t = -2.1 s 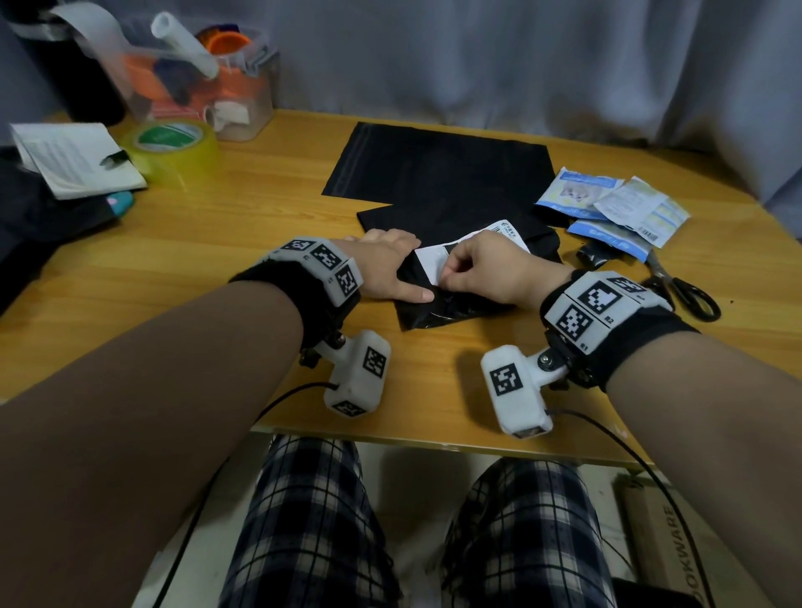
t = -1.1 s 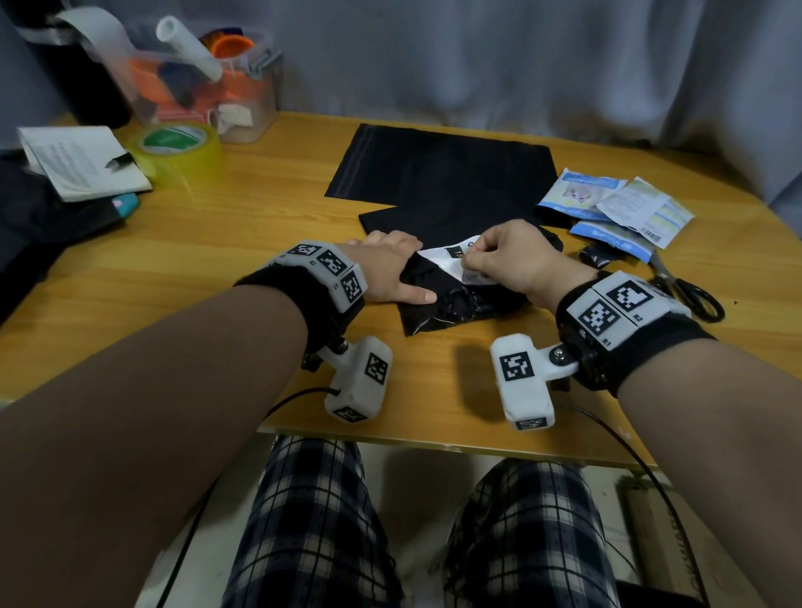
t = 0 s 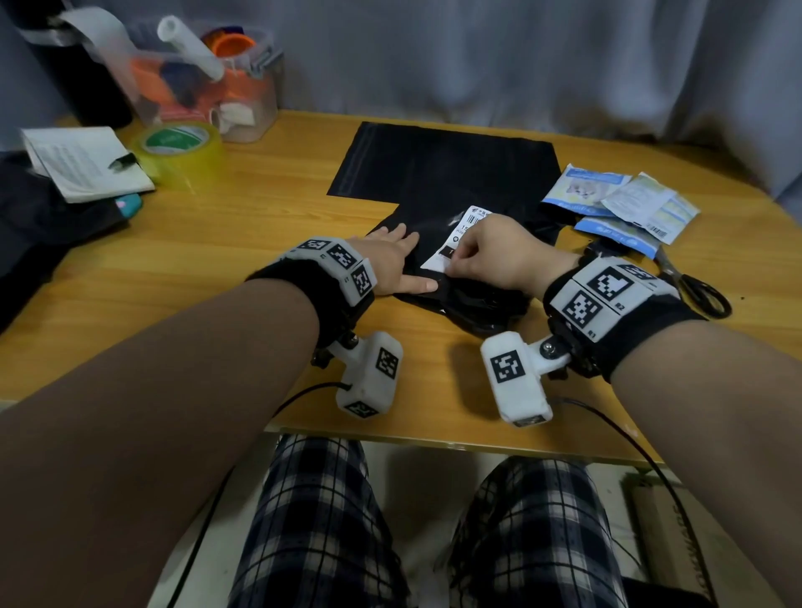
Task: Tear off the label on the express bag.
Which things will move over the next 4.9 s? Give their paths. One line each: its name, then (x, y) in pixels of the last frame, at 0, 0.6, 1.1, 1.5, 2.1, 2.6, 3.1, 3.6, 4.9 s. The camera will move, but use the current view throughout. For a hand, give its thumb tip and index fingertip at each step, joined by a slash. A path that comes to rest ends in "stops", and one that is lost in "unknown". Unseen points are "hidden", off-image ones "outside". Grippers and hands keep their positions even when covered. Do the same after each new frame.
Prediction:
white shipping label: (459, 238) (468, 237) (449, 235) (458, 231) (464, 232) (471, 231) (472, 235) (471, 236) (478, 237)
wrinkled used black express bag: (466, 266) (464, 263) (444, 265) (450, 264) (456, 264) stops
left hand: (433, 285)/(413, 232) (437, 281)/(413, 230) (442, 286)/(411, 247) (454, 271)/(419, 227) (449, 281)/(416, 232) (449, 282)/(418, 231) (447, 284)/(422, 230) (467, 278)/(438, 264) (450, 306)/(437, 242)
right hand: (442, 262)/(452, 267) (471, 242)/(476, 250) (439, 271)/(448, 231) (453, 255)/(466, 257) (476, 226)/(490, 234) (485, 216)/(495, 226) (477, 210)/(485, 243) (470, 275)/(493, 268) (489, 252)/(497, 253)

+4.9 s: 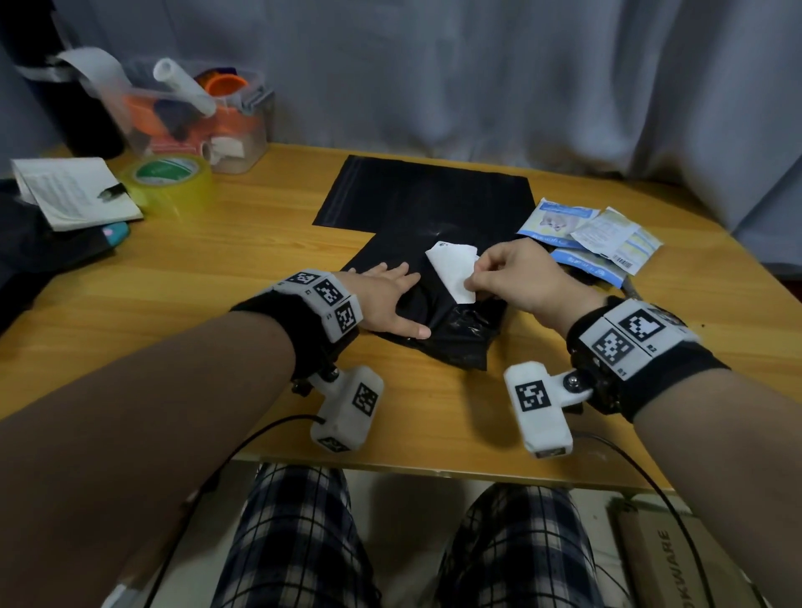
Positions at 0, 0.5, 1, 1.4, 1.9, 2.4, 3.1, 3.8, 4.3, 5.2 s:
white shipping label: (455, 268) (455, 255) (450, 268) (448, 270) (453, 270) (456, 270) (460, 262) (460, 247) (467, 250) (481, 241)
wrinkled used black express bag: (439, 295) (430, 283) (433, 281) (432, 289) (429, 290) (422, 294) (423, 289) (429, 294) (428, 285) (438, 273)
left hand: (429, 334)/(417, 271) (465, 306)/(425, 264) (451, 319)/(429, 272) (446, 326)/(425, 277) (440, 288)/(425, 275) (438, 305)/(410, 267) (438, 300)/(410, 267) (432, 289)/(415, 263) (471, 322)/(461, 296) (467, 300)/(435, 315)
right hand: (465, 282)/(472, 284) (454, 271)/(442, 270) (440, 284)/(440, 281) (449, 269)/(454, 250) (464, 269)/(452, 265) (472, 274)/(459, 266) (476, 259)/(465, 263) (461, 241)/(458, 240) (475, 239)/(476, 241) (500, 213)/(493, 213)

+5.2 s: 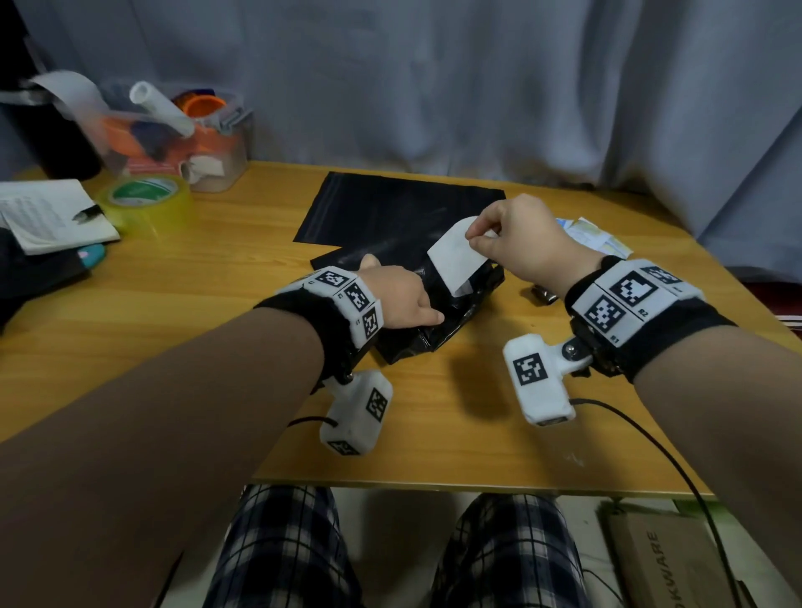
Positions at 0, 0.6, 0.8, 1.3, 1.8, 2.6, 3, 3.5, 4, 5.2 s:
white shipping label: (457, 256) (457, 225) (458, 231) (470, 235) (527, 131) (472, 139) (458, 149) (460, 201) (580, 380) (606, 475)
wrinkled used black express bag: (416, 288) (420, 292) (421, 311) (427, 320) (418, 320) (412, 327) stops
left hand: (446, 314)/(416, 329) (449, 311)/(435, 319) (442, 301)/(433, 311) (421, 327)/(419, 291) (409, 321)/(387, 296) (435, 100)/(444, 159) (431, 135)/(429, 132) (428, 173)/(431, 186) (568, 373)/(538, 339) (589, 446)/(553, 411)
right hand: (474, 229)/(468, 229) (472, 208)/(469, 206) (469, 216)/(465, 214) (480, 215)/(503, 159) (563, 130)/(617, 59) (530, 141)/(537, 143) (518, 174)/(512, 178) (542, 198)/(558, 181) (617, 353)/(629, 379) (645, 460)/(674, 453)

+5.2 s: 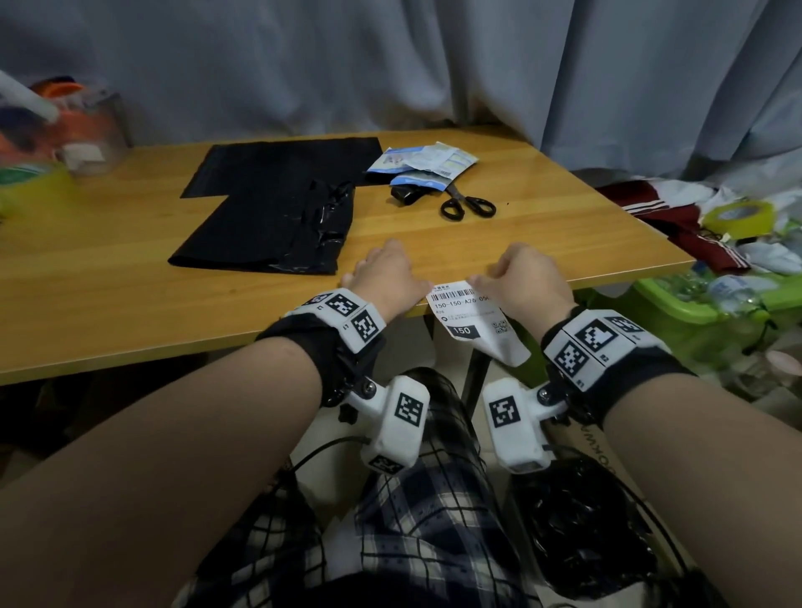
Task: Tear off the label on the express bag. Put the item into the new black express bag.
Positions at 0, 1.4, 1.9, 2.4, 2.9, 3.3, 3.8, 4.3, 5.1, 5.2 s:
white shipping label: (474, 320) hidden (434, 278) stops
wrinkled used black express bag: (273, 228) (281, 219) (356, 90) (393, 111) (386, 121) stops
smooth new black express bag: (286, 164) (286, 164) (286, 164) (283, 156) (245, 187) (268, 186) (261, 188) stops
left hand: (433, 278)/(408, 265) (251, 201)/(256, 198) (295, 111)/(301, 112) (288, 179)/(283, 167) (285, 194)/(268, 195) (270, 224)/(275, 199) (271, 233)/(269, 209) (277, 241)/(273, 231) (261, 214)/(257, 206) (256, 203)/(253, 202)
right hand: (469, 273)/(494, 269) (248, 218)/(273, 163) (366, 92)/(359, 68) (370, 116)/(405, 101) (307, 154)/(310, 151) (291, 229)/(300, 202) (301, 231)/(303, 215) (313, 234)/(315, 230) (314, 190)/(313, 201) (314, 186)/(315, 195)

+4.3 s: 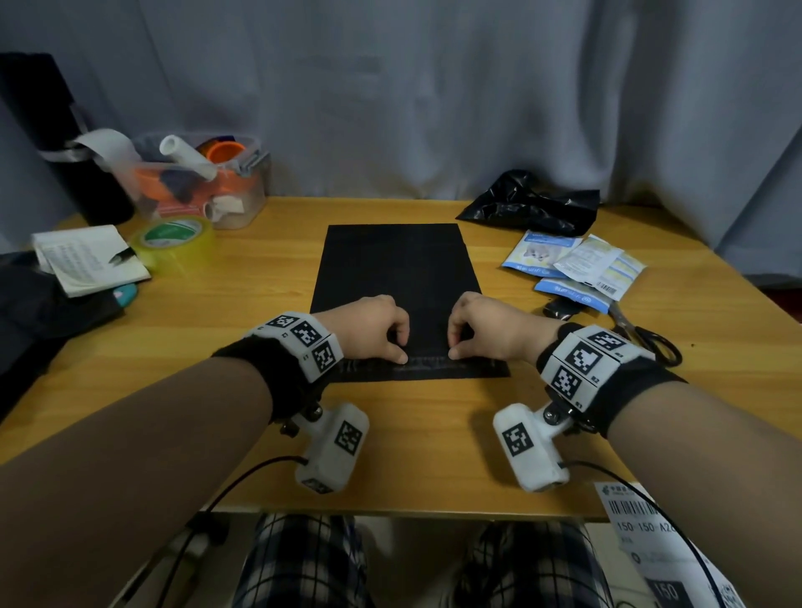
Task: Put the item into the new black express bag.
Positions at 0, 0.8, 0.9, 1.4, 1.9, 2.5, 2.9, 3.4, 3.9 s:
smooth new black express bag: (401, 298) (401, 293) (400, 293) (413, 223) (421, 252) (411, 264) (412, 269) (386, 252) (386, 252)
left hand: (409, 359)/(404, 342) (395, 322)/(391, 308) (392, 309)/(388, 304) (377, 122)/(382, 104) (384, 211)/(402, 193) (386, 226)/(405, 200) (394, 249)/(403, 246) (551, 238)/(548, 234) (559, 263)/(529, 281)
right hand: (449, 354)/(451, 349) (457, 302)/(452, 311) (458, 298)/(455, 305) (482, 227)/(476, 193) (401, 287)/(400, 254) (437, 259)/(441, 247) (445, 282)/(443, 276) (622, 263)/(632, 276) (589, 264)/(611, 280)

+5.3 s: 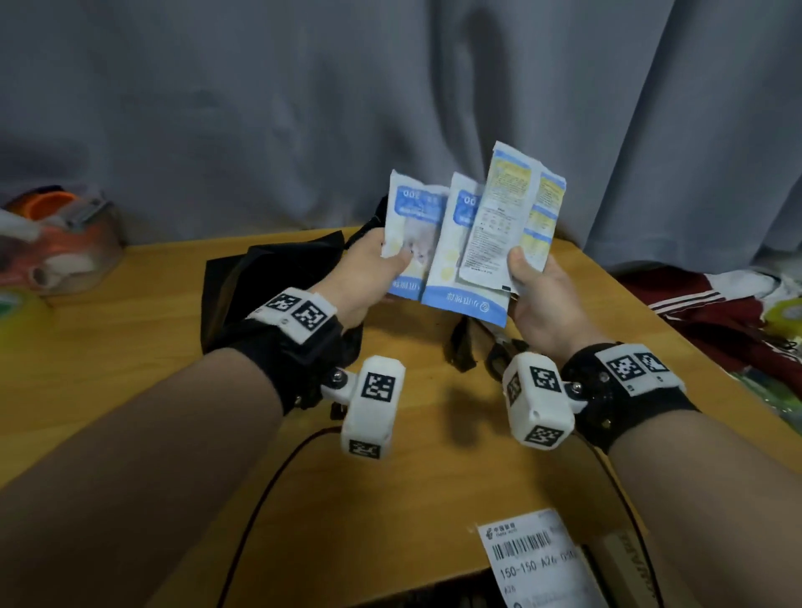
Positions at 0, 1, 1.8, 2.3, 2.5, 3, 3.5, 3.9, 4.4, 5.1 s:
smooth new black express bag: (276, 286) (276, 286) (276, 286) (276, 286) (276, 286) (297, 305) (287, 318) (298, 278) (280, 298) (291, 303)
bunch of blue and white packets: (471, 236) (333, 312) (356, 299) (352, 341) (353, 343) (348, 284) (227, 306) (268, 304) (270, 343) (292, 344)
left hand: (415, 246)/(419, 244) (263, 324)/(267, 307) (297, 316)/(322, 300) (348, 380)/(302, 311) (347, 369)/(313, 323) (243, 315)/(240, 287) (207, 330)/(215, 292) (212, 328)/(211, 271) (217, 355)/(230, 295) (205, 362)/(181, 384)
right hand: (508, 250)/(504, 234) (382, 287)/(363, 261) (374, 306)/(368, 299) (321, 377)/(354, 313) (327, 373)/(340, 324) (329, 306)/(342, 247) (226, 330)/(230, 290) (305, 318)/(272, 281) (296, 363)/(275, 316) (350, 322)/(367, 322)

